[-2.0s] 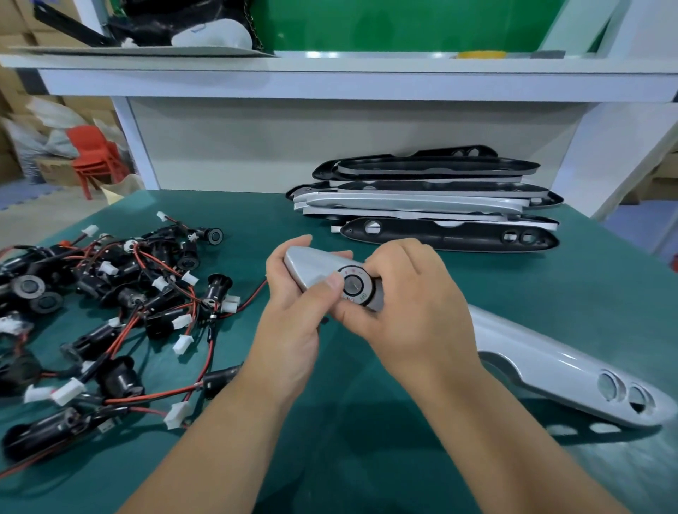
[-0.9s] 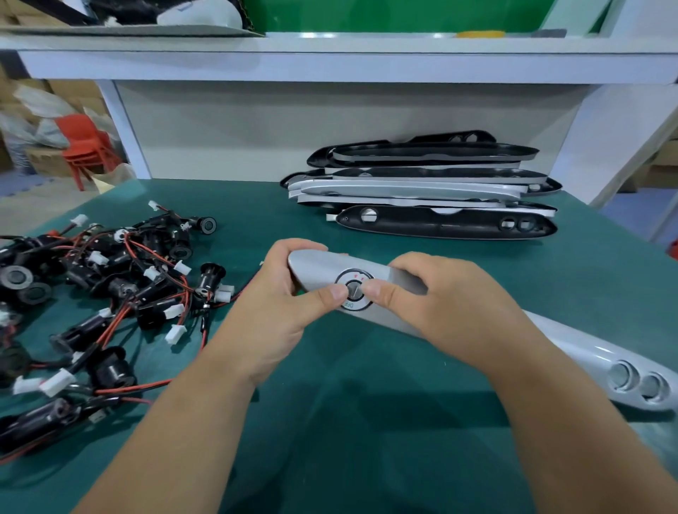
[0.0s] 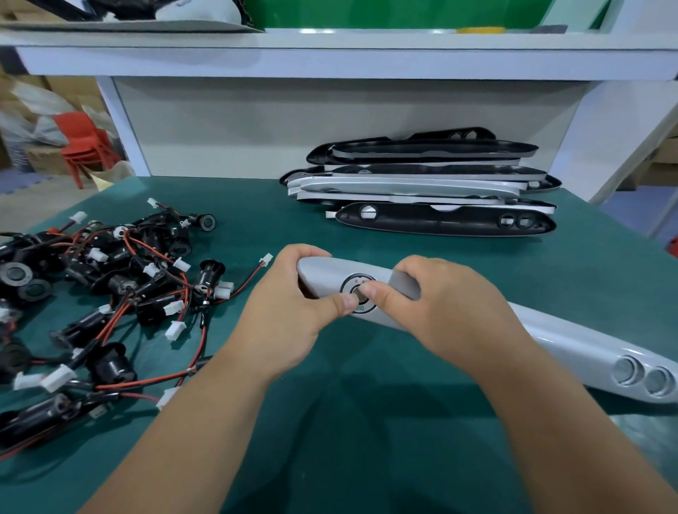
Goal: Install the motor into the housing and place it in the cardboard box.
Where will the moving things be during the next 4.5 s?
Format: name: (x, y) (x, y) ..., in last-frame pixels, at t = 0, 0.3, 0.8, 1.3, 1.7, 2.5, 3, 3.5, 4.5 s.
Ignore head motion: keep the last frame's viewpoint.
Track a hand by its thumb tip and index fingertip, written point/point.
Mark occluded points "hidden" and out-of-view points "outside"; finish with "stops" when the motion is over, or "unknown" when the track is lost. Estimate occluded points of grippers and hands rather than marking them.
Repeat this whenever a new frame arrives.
long silver plastic housing: (489, 323) (492, 323) (493, 329) (501, 329) (505, 329) (506, 331) (506, 332) (540, 342) (508, 332)
round black wired motor: (360, 294) (359, 294) (361, 301) (367, 300) (366, 303) (372, 301) (372, 305) (389, 310) (354, 298)
left hand: (359, 299)/(335, 258) (357, 298)/(334, 262) (335, 287)/(336, 278) (358, 300)/(341, 271) (358, 302)/(341, 273) (346, 276)/(347, 270) (374, 304)/(350, 273) (383, 307)/(359, 285) (338, 281)/(312, 244)
right hand: (365, 278)/(394, 289) (364, 285)/(395, 289) (362, 295)/(391, 301) (349, 316)/(401, 301) (352, 316)/(403, 305) (339, 313)/(404, 302) (382, 348)/(396, 294) (396, 285)/(441, 314) (643, 434)/outside

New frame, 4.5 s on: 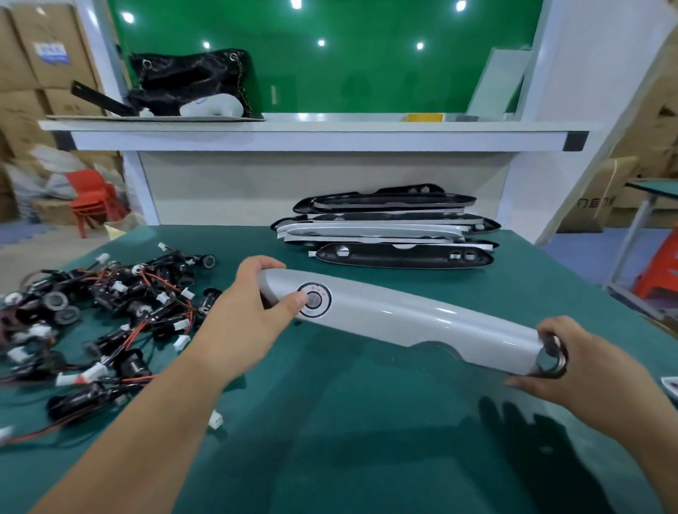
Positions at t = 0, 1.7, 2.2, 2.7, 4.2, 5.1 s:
long silver plastic housing: (404, 255) (404, 255) (404, 255) (404, 255) (400, 269) (405, 339)

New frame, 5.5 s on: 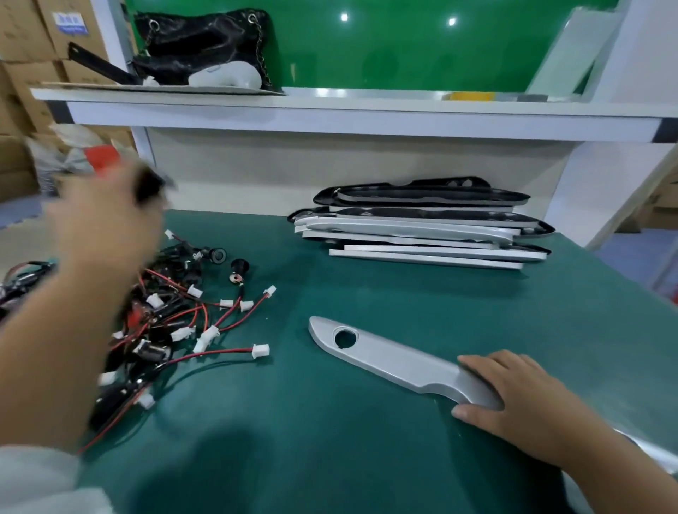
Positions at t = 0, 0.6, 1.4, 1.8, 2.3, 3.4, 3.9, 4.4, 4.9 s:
long silver plastic housing: (477, 390) (481, 373) (480, 356) (481, 358) (476, 371) (473, 371) (476, 369) (489, 373) (494, 377)
round black wired motor with orange plug: (148, 185) (183, 235) (328, 302) (340, 303) (346, 332) (354, 336) (362, 339) (367, 350) (368, 354)
left hand: (169, 207)/(164, 194) (217, 242)/(189, 206) (341, 315)/(350, 281) (349, 327)/(341, 255) (315, 299)/(320, 284) (323, 300)/(331, 283) (343, 335)/(341, 285) (361, 361)/(352, 298) (362, 366)/(359, 324)
right hand: (450, 399)/(450, 345) (450, 384)/(453, 334) (458, 379)/(465, 344) (464, 384)/(466, 345) (377, 375)/(401, 327) (357, 348)/(362, 316) (348, 354)/(356, 327) (372, 361)/(354, 325) (375, 337)/(383, 341)

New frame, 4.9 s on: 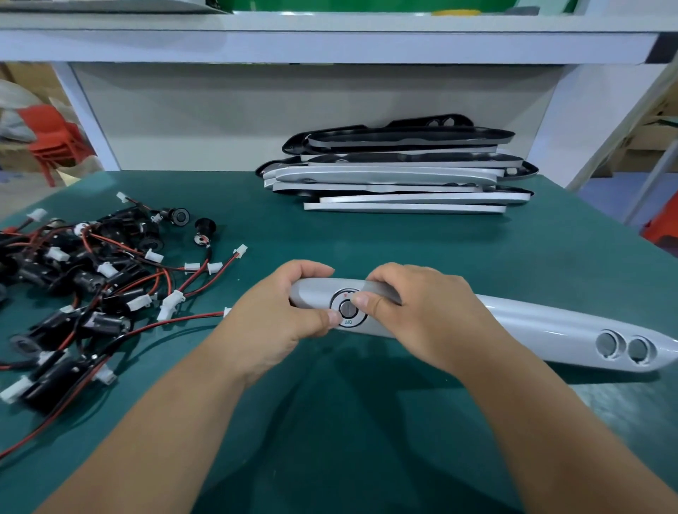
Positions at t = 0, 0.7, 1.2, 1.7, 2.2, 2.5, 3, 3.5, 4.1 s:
long silver plastic housing: (484, 320) (494, 327) (493, 328) (497, 330) (495, 331) (499, 340) (489, 339) stops
round black wired motor with orange plug: (347, 307) (355, 314) (359, 313) (363, 316) (362, 319) (360, 321) (350, 316) stops
left hand: (341, 320)/(337, 276) (349, 327)/(344, 287) (347, 321)/(345, 288) (352, 304)/(349, 286) (341, 297)/(348, 293) (338, 297)/(347, 294) (330, 290)/(338, 290) (328, 289)/(338, 287) (343, 310)/(336, 290)
right hand: (354, 288)/(364, 292) (355, 292)/(374, 302) (345, 313)/(374, 300) (351, 308)/(381, 300) (337, 323)/(376, 310) (338, 330)/(379, 315) (328, 320)/(361, 307) (325, 313)/(360, 301) (350, 345)/(382, 311)

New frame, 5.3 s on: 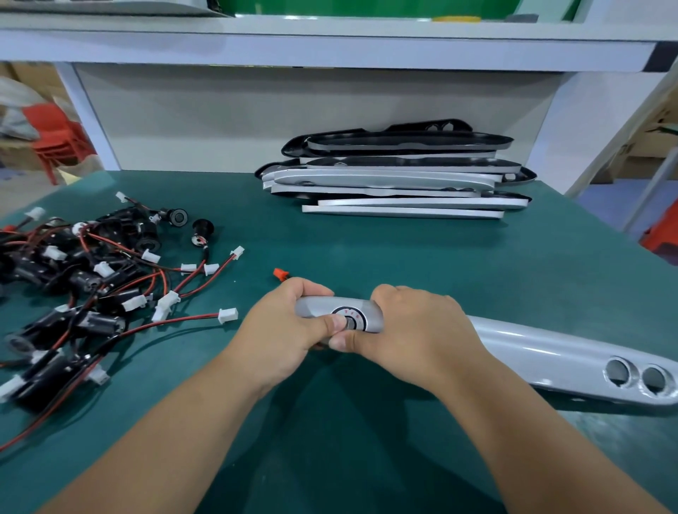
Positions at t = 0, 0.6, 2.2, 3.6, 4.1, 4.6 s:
round black wired motor with orange plug: (349, 322) (336, 320) outside hidden hidden hidden
left hand: (342, 319)/(333, 299) (327, 316)/(326, 291) outside unknown
right hand: (329, 337)/(384, 326) (387, 365)/(407, 313) unknown

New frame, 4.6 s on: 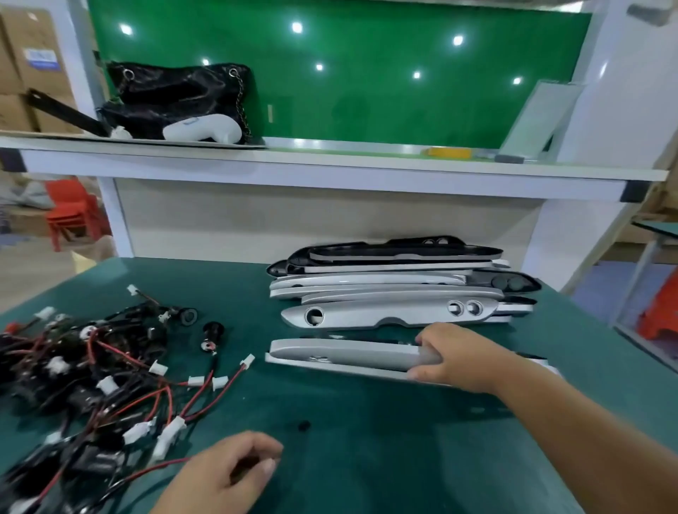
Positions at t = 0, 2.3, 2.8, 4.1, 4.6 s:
long silver plastic housing: hidden (490, 468) (494, 464) (478, 466) (466, 466)
black wired motor with brass face: hidden (19, 435) (174, 489) (317, 438) (324, 419)

